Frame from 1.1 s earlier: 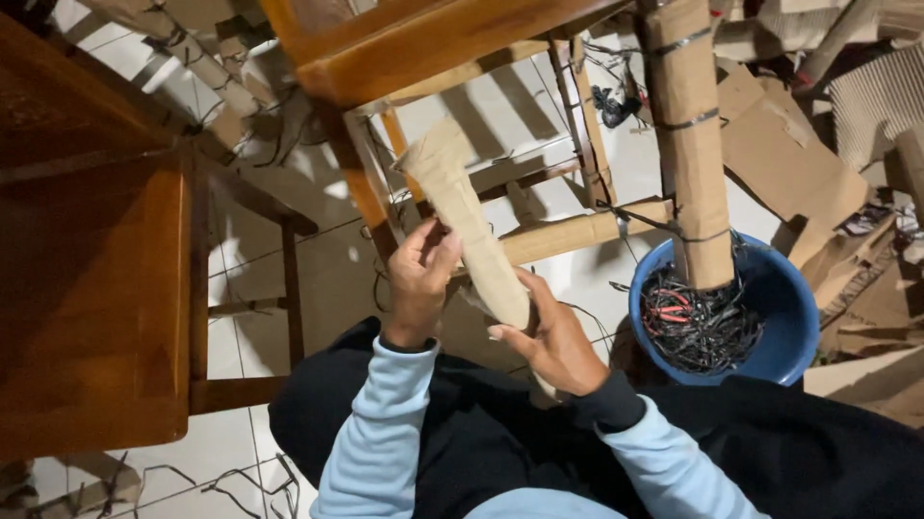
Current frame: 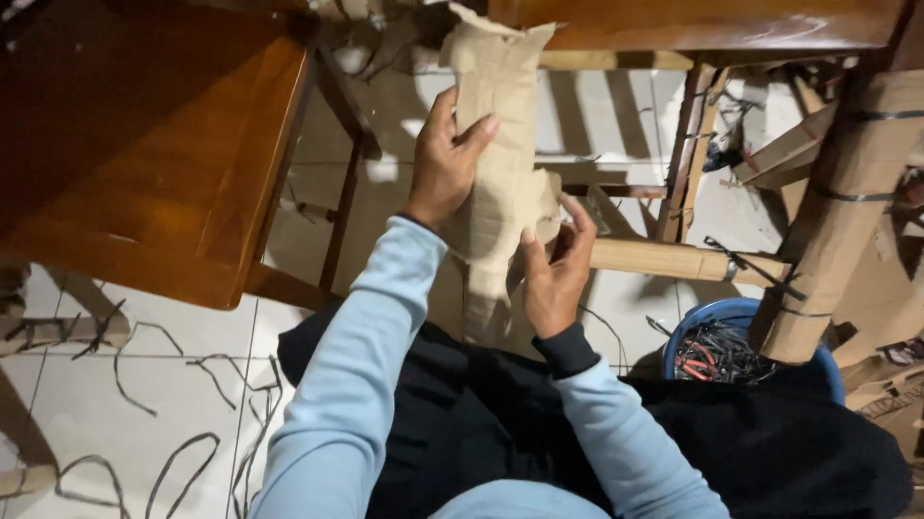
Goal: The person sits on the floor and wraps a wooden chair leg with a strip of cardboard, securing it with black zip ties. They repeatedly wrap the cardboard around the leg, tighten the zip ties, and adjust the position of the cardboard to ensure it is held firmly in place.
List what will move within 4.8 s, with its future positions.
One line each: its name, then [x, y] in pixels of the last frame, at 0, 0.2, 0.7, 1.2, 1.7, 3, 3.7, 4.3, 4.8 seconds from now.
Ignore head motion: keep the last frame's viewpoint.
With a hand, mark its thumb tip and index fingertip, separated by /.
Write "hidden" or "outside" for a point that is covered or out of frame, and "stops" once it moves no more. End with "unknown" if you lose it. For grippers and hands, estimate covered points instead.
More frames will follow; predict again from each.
torn tan cardboard strip: [498, 166] [492, 165] [499, 150] [504, 168] [509, 181] stops
left hand: [491, 121]/[475, 90] [468, 111]/[463, 111] [464, 89]/[460, 120] [462, 84]/[461, 110] [456, 77]/[456, 104] [453, 80]/[457, 109] [453, 84]/[460, 106] [452, 86]/[458, 111] [448, 89]/[451, 99]
right hand: [530, 233]/[567, 201] [526, 221]/[554, 188] [471, 258]/[495, 212] [528, 307]/[540, 294] [516, 292]/[521, 300] [498, 297]/[493, 279] [488, 294]/[500, 255] [496, 294]/[489, 274] [462, 314]/[482, 289]

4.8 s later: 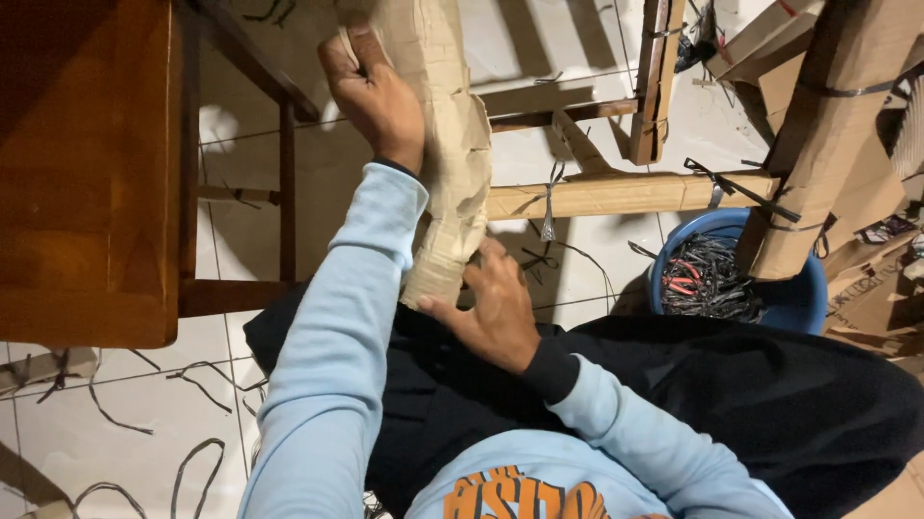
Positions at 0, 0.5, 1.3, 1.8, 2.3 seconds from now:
left hand: [353, 29]/[361, 41] [333, 28]/[330, 29] [361, 38]/[365, 73] [450, 220]/[404, 218] [473, 234]/[439, 219]
right hand: [427, 298]/[446, 264] [448, 287]/[433, 263] [479, 265]/[488, 268] [467, 252]/[472, 257] [477, 273]/[479, 251]

